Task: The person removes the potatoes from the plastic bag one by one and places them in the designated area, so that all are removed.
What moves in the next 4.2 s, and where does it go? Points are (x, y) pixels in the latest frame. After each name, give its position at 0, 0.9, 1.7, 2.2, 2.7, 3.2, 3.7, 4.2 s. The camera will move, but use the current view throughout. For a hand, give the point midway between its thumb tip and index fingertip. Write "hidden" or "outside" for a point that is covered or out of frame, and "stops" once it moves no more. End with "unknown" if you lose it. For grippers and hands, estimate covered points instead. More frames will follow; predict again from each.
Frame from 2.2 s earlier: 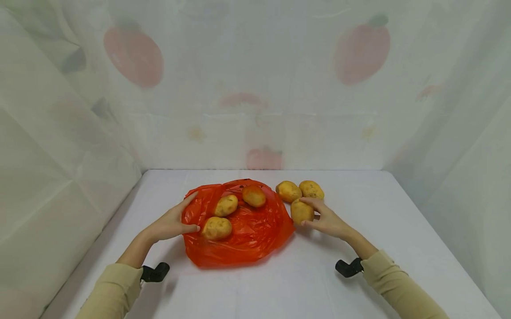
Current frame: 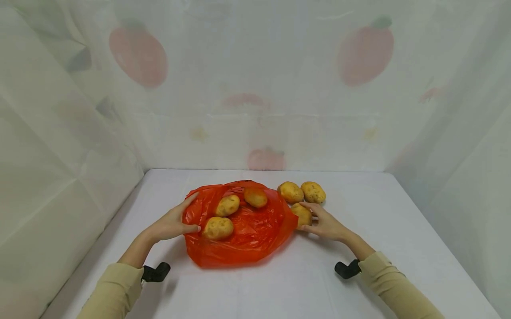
right hand: (296, 217) (300, 215) (301, 214) (297, 214) (300, 212) (302, 202) (288, 200) (274, 200)

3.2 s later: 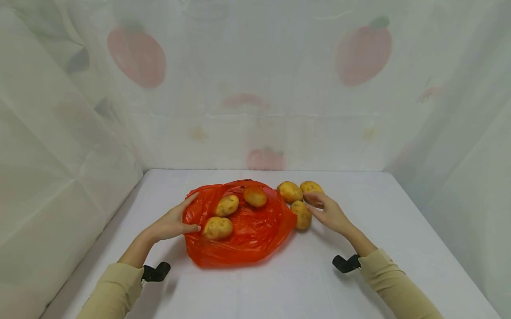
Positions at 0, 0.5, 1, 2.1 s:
right hand: (301, 202) (287, 200) (273, 200) (238, 212)

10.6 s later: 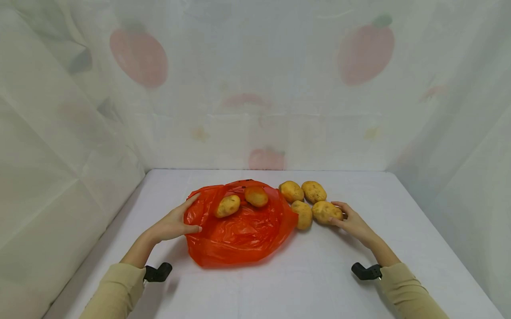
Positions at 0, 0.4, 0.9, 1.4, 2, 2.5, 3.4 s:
right hand: (326, 212) (325, 211) (326, 210) (328, 204) (324, 196) (309, 192) (273, 190)

